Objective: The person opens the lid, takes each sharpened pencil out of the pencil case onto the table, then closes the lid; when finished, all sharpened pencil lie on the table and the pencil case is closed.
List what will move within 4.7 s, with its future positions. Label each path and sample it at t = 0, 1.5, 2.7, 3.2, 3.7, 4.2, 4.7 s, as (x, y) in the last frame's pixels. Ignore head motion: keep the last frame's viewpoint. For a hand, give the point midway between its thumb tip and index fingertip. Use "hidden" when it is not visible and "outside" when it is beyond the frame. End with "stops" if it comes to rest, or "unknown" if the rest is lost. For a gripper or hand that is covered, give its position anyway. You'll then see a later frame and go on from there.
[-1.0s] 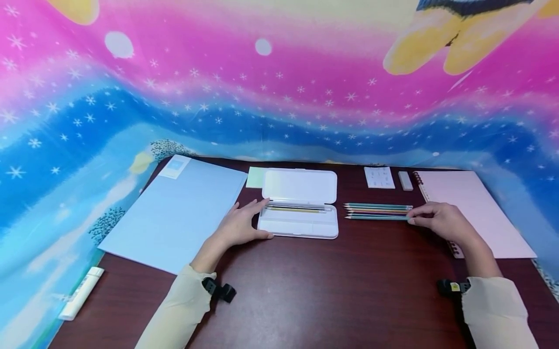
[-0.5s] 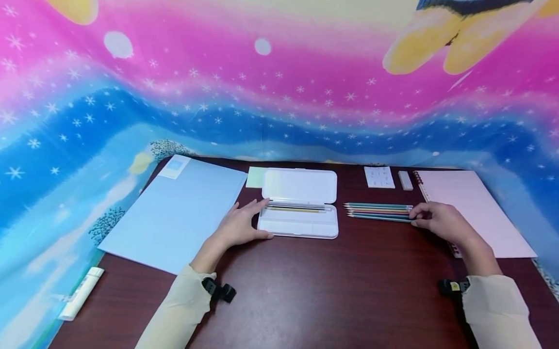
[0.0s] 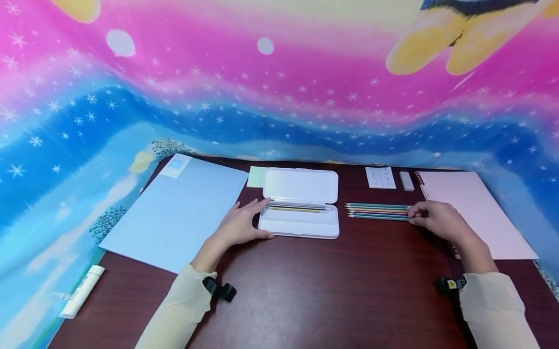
yellow pencil: (300, 208) (300, 213) (302, 216) (340, 209) (372, 211) (383, 220) (384, 220)
right hand: (404, 219) (317, 215) (321, 213) (360, 208) (392, 212) (403, 219) (404, 221)

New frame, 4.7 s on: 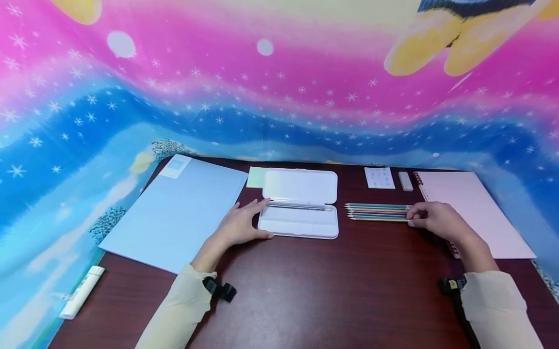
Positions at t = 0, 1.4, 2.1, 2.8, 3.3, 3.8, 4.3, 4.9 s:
dark patterned pencil: (299, 207) (297, 219) (321, 206) (369, 208) (384, 220) stops
right hand: (403, 221) (317, 220) (345, 205) (392, 210) (404, 219) (406, 221) (392, 203) (331, 167)

